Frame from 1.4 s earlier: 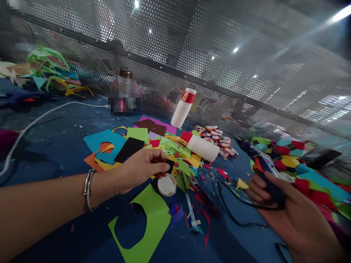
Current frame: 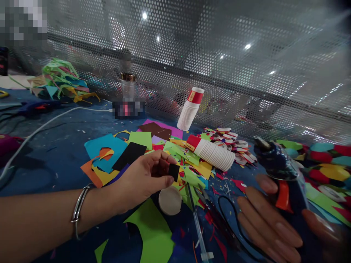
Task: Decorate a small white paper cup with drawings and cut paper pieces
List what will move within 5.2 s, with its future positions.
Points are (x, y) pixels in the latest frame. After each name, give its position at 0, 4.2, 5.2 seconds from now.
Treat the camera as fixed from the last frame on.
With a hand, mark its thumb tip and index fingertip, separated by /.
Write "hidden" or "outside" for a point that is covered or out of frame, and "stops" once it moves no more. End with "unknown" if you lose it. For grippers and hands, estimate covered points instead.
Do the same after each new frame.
dark blue hot glue gun: (285, 179) (254, 186) (249, 189)
left hand: (177, 182)/(176, 165) (172, 176)/(172, 162) (170, 175)/(172, 161)
right hand: (301, 204)/(261, 194) (238, 177)/(244, 188) (250, 182)/(250, 185)

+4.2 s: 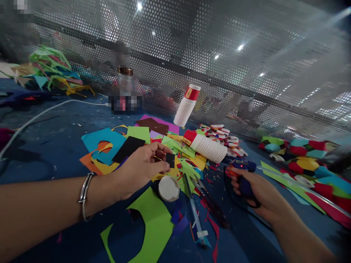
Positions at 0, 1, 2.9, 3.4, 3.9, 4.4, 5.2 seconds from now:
dark blue hot glue gun: (243, 174) (238, 177) stops
right hand: (229, 168)/(234, 177) (240, 171)/(239, 174) unknown

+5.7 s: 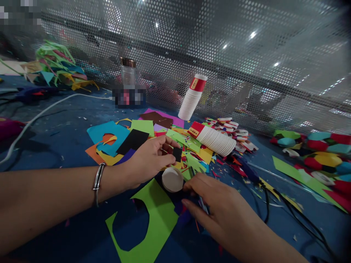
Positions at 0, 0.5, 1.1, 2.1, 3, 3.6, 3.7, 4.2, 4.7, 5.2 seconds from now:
small black paper piece: (177, 154) (177, 153) (179, 158) (183, 164) (185, 171) (186, 171) (186, 171) (185, 170) hidden hidden
small dark blue paper piece: (183, 211) (185, 197) (184, 178) (188, 173) (191, 171) (201, 175) (202, 176) (202, 175) (200, 172) (190, 223)
left hand: (176, 160)/(179, 148) (176, 159)/(178, 147) (180, 164)/(180, 151) (183, 173)/(185, 159) (190, 175)/(185, 168) (194, 176)/(186, 168) (194, 177)/(186, 169) (193, 177)/(188, 170) (192, 177)/(184, 170) (193, 208)/(197, 215)
right hand: (188, 199)/(186, 199) (193, 200)/(194, 205) (197, 184)/(196, 188) (196, 173)/(196, 180) (195, 171)/(196, 178) (191, 175)/(191, 178) (192, 175)/(191, 179) (192, 175)/(192, 176) (193, 178)/(198, 188) (203, 238)/(204, 250)

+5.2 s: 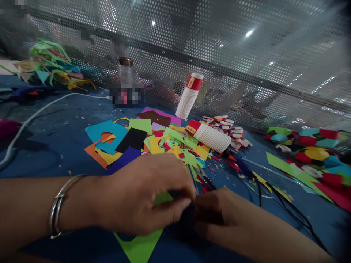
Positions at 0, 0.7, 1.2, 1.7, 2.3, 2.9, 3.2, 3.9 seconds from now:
small black paper piece: hidden hidden hidden (189, 187) (189, 184) (188, 180) (187, 182) (186, 190)
small dark blue paper piece: (187, 212) (191, 185) (187, 190) (180, 179) (178, 176) (179, 174) (179, 176) (182, 177)
clear pen with black cap: (195, 184) (195, 184) (195, 184) (195, 184) (199, 199) (232, 193) (224, 192) (221, 197)
left hand: (190, 199)/(193, 204) (181, 215)/(187, 218) (188, 196)/(187, 171) (183, 184)/(181, 164) (182, 178)/(180, 160) (184, 179)/(182, 168) (184, 183)/(182, 172) (185, 187)/(181, 163)
right hand: (200, 228)/(201, 238) (198, 186)/(199, 196) (194, 195)/(196, 203) (205, 186)/(192, 185) (204, 190)/(196, 193) (201, 175)/(196, 174) (193, 180)/(192, 175) (191, 184)/(192, 176)

